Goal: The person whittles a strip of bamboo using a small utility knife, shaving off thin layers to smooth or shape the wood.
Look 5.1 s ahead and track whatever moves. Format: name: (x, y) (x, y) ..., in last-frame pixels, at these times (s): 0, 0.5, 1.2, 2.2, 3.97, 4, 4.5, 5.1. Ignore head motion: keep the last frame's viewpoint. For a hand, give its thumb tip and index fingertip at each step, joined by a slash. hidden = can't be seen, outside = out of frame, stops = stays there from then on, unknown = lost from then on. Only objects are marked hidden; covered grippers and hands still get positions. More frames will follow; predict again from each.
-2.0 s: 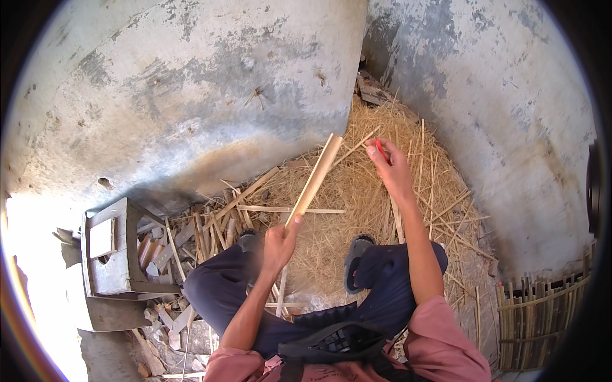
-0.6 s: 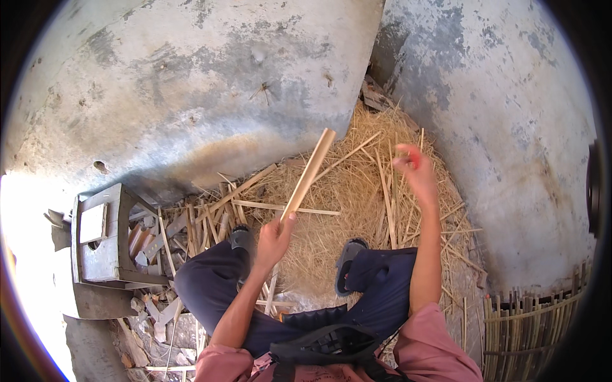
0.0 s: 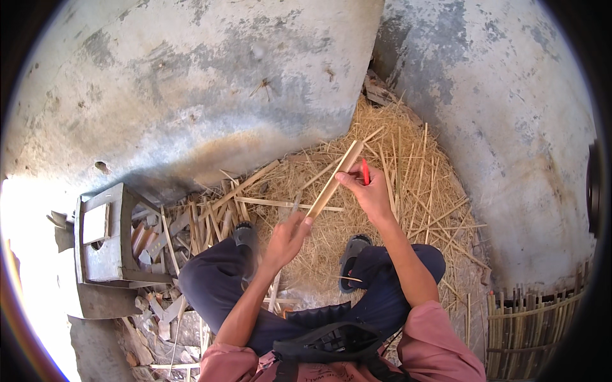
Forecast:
split bamboo strip: (326, 193) (309, 189) (299, 184) (296, 185) (297, 185) (297, 185) (298, 186) (313, 198)
red utility knife: (365, 172) (353, 178) (311, 211) (307, 211) (312, 206) (312, 205) (314, 204) (350, 166)
left hand: (311, 221)/(309, 221) (299, 214)/(300, 219) (315, 225)/(297, 212) (311, 224)/(296, 213) (312, 219)/(298, 225) (312, 219)/(298, 224) (310, 217)/(293, 226) (319, 226)/(299, 237)
right hand: (338, 175)/(340, 174) (334, 175)/(333, 178) (306, 220)/(311, 210) (305, 219)/(308, 212) (304, 212)/(311, 205) (304, 211)/(311, 204) (309, 209)/(314, 202) (343, 172)/(350, 164)

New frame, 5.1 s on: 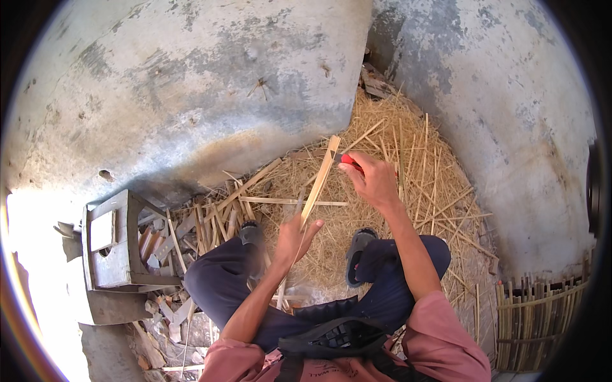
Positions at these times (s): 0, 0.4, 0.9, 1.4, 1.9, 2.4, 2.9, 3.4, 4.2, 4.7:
split bamboo strip: (315, 194) (325, 208) (287, 211) (287, 201) (306, 198) (340, 166) (311, 161) (299, 162) stops
red utility knife: (348, 159) (396, 129) (374, 150) (353, 158) (329, 187) (373, 158) (332, 179) (312, 209) stops
left hand: (321, 221)/(303, 233) (324, 231)/(309, 232) (276, 202)/(296, 230) (285, 204)/(297, 221) (308, 212)/(318, 209) (309, 214)/(311, 217) (310, 215)/(297, 201) (313, 223)/(290, 196) stops
right hand: (342, 166)/(348, 158) (385, 130)/(387, 133) (360, 157)/(362, 145) (341, 165)/(337, 159) (309, 190)/(312, 187) (353, 153)/(349, 154) (321, 185)/(327, 182) (305, 220)/(314, 210) stops

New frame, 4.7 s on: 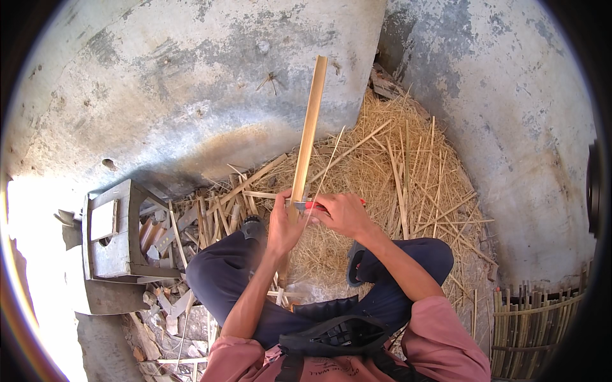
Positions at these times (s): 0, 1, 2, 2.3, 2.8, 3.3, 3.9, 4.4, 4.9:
split bamboo strip: (304, 160) (308, 154) (359, 177) (326, 154) (316, 150) (314, 152) (302, 148) stops
red utility knife: (316, 205) (319, 198) (421, 129) (394, 146) (337, 187) (321, 205) (320, 208) stops
left hand: (315, 218)/(295, 192) (316, 211)/(297, 192) (324, 232)/(317, 218) (308, 214)/(301, 205) (305, 207)/(297, 199) (313, 214)/(297, 196) (316, 218)/(299, 195) (315, 217)/(302, 190) (313, 214)/(299, 189)
right hand: (309, 216)/(316, 207) (309, 207)/(323, 201) (410, 126)/(410, 133) (387, 148)/(393, 145) (330, 197)/(331, 185) (317, 213)/(316, 201) (318, 216)/(312, 203) (315, 218)/(309, 206) (316, 213)/(310, 201)

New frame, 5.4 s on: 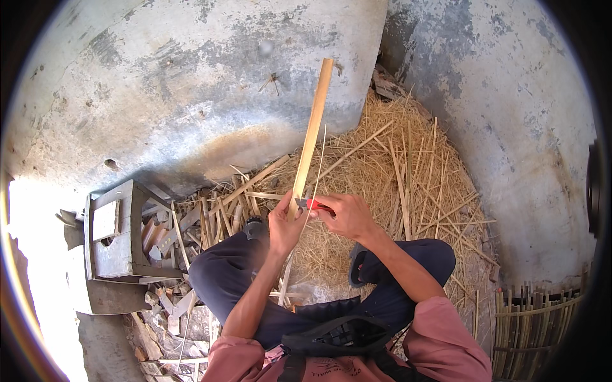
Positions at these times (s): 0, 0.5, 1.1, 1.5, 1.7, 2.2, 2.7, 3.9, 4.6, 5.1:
split bamboo strip: (307, 155) (308, 154) (308, 154) (307, 149) (309, 145) (312, 156) (313, 157) (313, 159) (290, 152) (281, 151)
left hand: (316, 211)/(301, 189) (311, 208)/(299, 191) (311, 205)/(293, 191) (316, 212)/(296, 189) (316, 212)/(295, 185) (315, 211)/(293, 189) (311, 209)/(294, 192) (313, 208)/(300, 189) (297, 199)/(286, 189) (292, 196)/(280, 189)
right hand: (316, 212)/(314, 200) (316, 211)/(316, 198) (314, 210)/(316, 196) (318, 205)/(316, 195) (318, 206)/(314, 200) (316, 209)/(317, 196) (316, 208)/(317, 195) (331, 205)/(324, 190) (329, 226)/(316, 190) (341, 213)/(326, 190)

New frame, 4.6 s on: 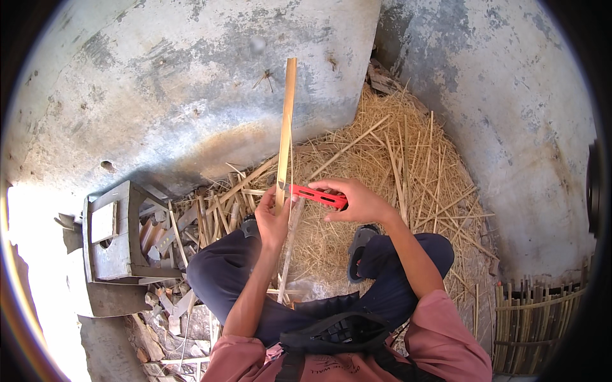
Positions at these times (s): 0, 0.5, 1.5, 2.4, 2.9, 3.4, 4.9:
split bamboo strip: (285, 148) (276, 148) (309, 151) (309, 155) (311, 156) (305, 159) (328, 151)
left hand: (293, 196)/(282, 186) (288, 193)/(276, 186) (304, 202)/(292, 189) (311, 208)/(296, 196) (311, 207)/(295, 195) (314, 207)/(297, 193) (328, 224)/(303, 190)
right hand: (325, 222)/(312, 186) (337, 209)/(321, 185) (314, 207)/(314, 191) (309, 205)/(316, 194) (309, 205)/(316, 192) (309, 202)/(315, 196) (316, 200)/(323, 192)

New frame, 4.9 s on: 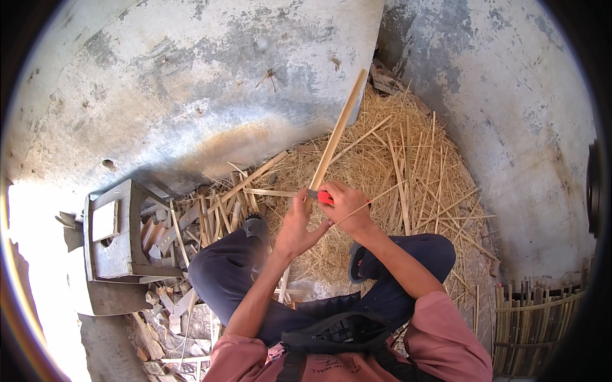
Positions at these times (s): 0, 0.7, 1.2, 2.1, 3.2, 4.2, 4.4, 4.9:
split bamboo strip: (330, 151) (336, 155) (340, 163) (362, 172) (335, 160) (368, 182) (371, 187) (372, 185)
red utility knife: (327, 198) (328, 198) (335, 196) (369, 189) (336, 187) (378, 193) (381, 195) (389, 189)
left hand: (330, 224)/(305, 189) (323, 222)/(306, 193) (316, 209)/(309, 198) (319, 211)/(315, 205) (310, 205)/(305, 203) (320, 219)/(317, 230) (320, 221)/(316, 233) (319, 219)/(314, 226)
right hand: (318, 200)/(326, 192) (322, 203)/(326, 195) (329, 204)/(335, 199) (365, 208)/(365, 209) (330, 192)/(331, 183) (368, 208)/(360, 214) (372, 208)/(362, 212) (379, 202)/(370, 203)

